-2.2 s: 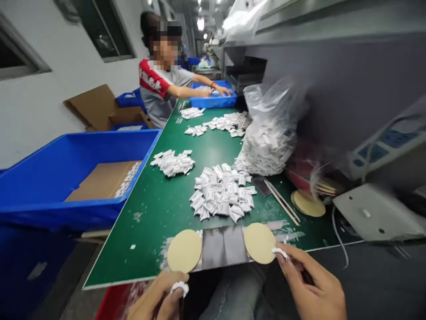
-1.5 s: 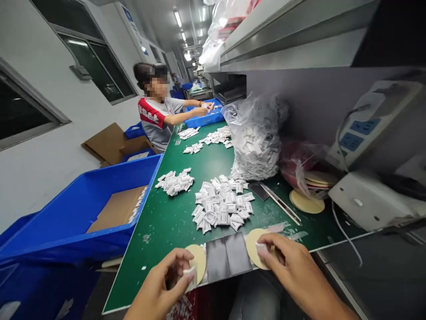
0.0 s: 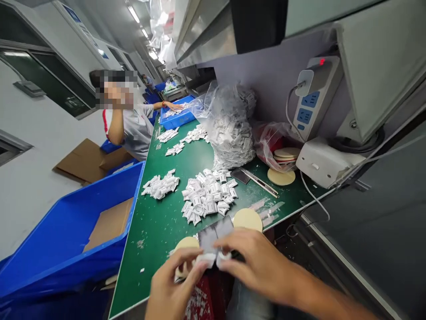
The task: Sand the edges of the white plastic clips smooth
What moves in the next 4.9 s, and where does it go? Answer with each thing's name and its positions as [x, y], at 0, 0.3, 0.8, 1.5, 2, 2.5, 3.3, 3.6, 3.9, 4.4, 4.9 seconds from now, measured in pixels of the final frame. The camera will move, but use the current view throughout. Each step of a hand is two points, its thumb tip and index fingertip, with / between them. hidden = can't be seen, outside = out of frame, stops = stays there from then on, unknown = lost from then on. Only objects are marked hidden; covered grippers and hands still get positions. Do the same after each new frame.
white plastic clip: [206, 260] [175, 243] [188, 241] hidden hidden hidden hidden hidden hidden hidden hidden
white plastic clip: [224, 259] [245, 219] [237, 217] hidden hidden hidden hidden hidden hidden hidden hidden
white plastic clip: hidden hidden hidden hidden hidden hidden [194, 266] [169, 259] [187, 244] [187, 250] [189, 257]
white plastic clip: hidden hidden hidden hidden hidden hidden [212, 253] [251, 232] [238, 219] [244, 221] [247, 227]
left hand: [205, 254]/[203, 251] [182, 248]/[176, 244] [193, 237]/[193, 232] [163, 175]/[161, 171] [160, 166]/[156, 163] [159, 176]/[157, 173] [209, 258]/[212, 254] [176, 253]/[174, 242] [182, 256]/[185, 246] [184, 260]/[188, 255] [185, 261]/[189, 254]
right hand: [226, 251]/[218, 245] [247, 223]/[238, 224] [237, 218]/[233, 216] [251, 188]/[256, 175] [247, 192]/[248, 189] [246, 193]/[246, 191] [210, 263]/[206, 255] [251, 231]/[250, 225] [248, 226]/[239, 222] [252, 223]/[245, 222] [253, 223]/[246, 221]

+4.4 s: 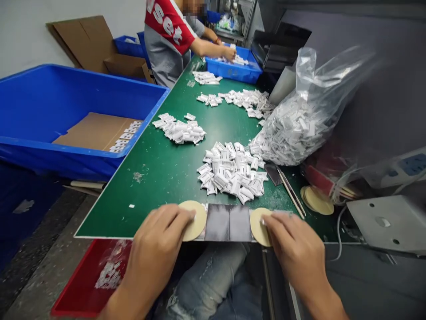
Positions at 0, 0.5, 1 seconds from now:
white plastic clip: [192, 216] [192, 225] [179, 278]
white plastic clip: [264, 221] [264, 229] [270, 279]
left hand: [185, 224]/[191, 222] [185, 226]/[193, 222] [175, 262]/[184, 253]
right hand: [274, 230]/[264, 223] [274, 230]/[265, 223] [288, 271]/[274, 254]

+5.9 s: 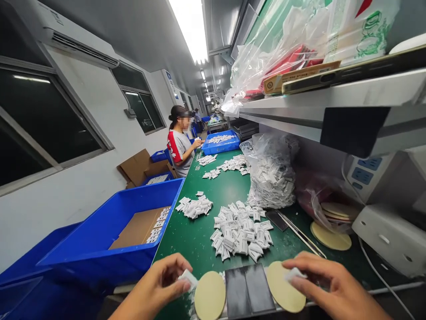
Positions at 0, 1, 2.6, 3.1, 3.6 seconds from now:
white plastic clip: [295, 275] [286, 293] hidden hidden hidden
right hand: [287, 276]/[282, 270] [288, 303]/[280, 301] [288, 238]/[289, 234] unknown

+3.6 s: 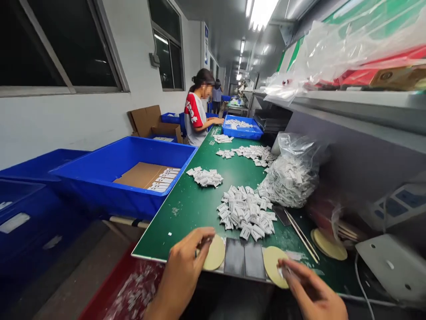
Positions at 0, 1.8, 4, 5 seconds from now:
white plastic clip: [205, 242] [210, 240] [240, 251] [190, 250]
white plastic clip: [283, 271] [279, 254] [251, 252] [299, 273]
left hand: [209, 240]/[215, 234] [204, 248]/[210, 244] [226, 256]/[234, 269] [189, 244]/[188, 242]
right hand: [281, 264]/[277, 255] [287, 267]/[281, 262] [265, 263]/[253, 263] [307, 279]/[301, 276]

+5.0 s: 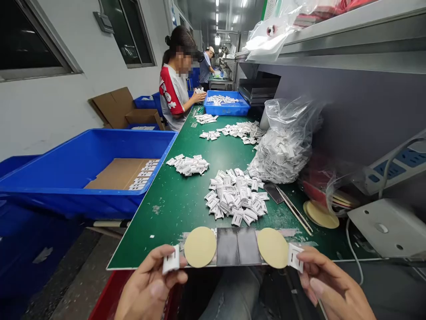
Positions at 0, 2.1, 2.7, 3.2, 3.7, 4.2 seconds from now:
white plastic clip: [171, 260] [196, 275] [227, 224] [231, 223] hidden hidden
white plastic clip: [296, 258] [276, 298] [254, 219] [251, 244] hidden hidden
left hand: [166, 258]/[171, 249] [203, 247]/[194, 254] [229, 230]/[229, 230] [237, 220]/[232, 214] [181, 151]/[179, 148] [175, 154]/[173, 152]
right hand: [305, 264]/[299, 259] [282, 256]/[279, 257] [254, 228]/[251, 229] [247, 239]/[244, 232] [226, 176]/[222, 168] [197, 160]/[199, 155]

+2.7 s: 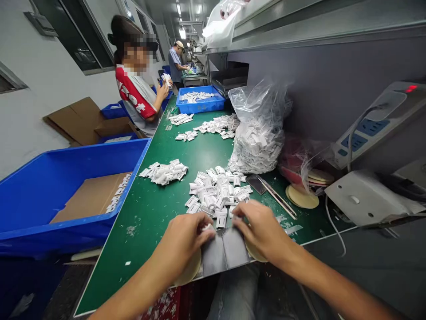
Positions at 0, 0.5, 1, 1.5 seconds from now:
white plastic clip: [236, 219] [233, 248] hidden hidden
left hand: [212, 236]/[212, 236] [216, 225]/[211, 219] [151, 160]/[148, 157] [144, 164]/[143, 163]
right hand: [237, 228]/[233, 230] [228, 244]/[225, 237] [203, 179]/[197, 171] [171, 166]/[173, 161]

